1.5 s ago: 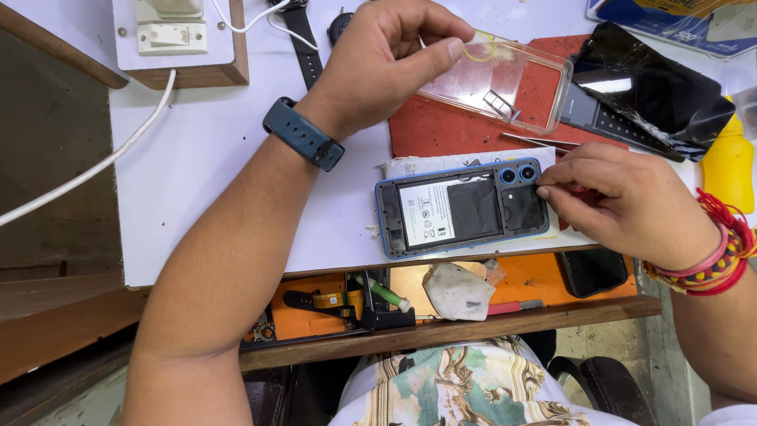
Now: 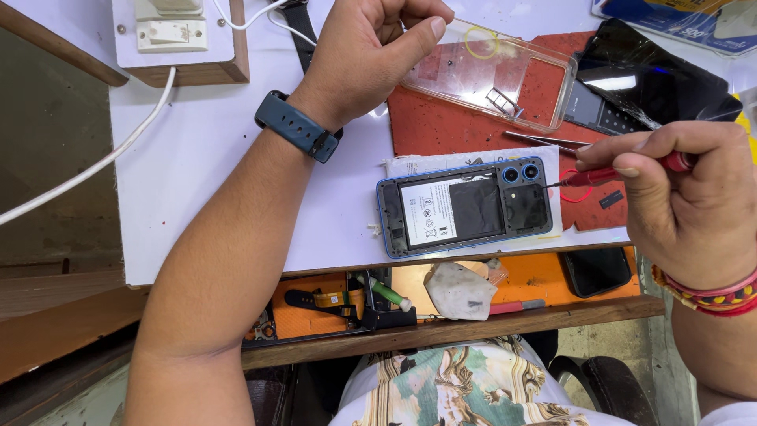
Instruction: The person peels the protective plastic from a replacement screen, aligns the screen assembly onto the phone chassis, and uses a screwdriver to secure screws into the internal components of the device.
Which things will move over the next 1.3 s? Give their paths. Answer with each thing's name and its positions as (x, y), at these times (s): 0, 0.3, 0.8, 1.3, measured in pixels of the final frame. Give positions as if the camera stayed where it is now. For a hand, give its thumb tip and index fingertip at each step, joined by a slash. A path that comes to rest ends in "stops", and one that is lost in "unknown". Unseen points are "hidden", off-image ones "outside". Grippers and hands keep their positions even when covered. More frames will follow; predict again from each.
right hand: (627, 156)/(659, 143) (624, 157)/(654, 146) (604, 159)/(637, 147) (585, 180)/(612, 149)

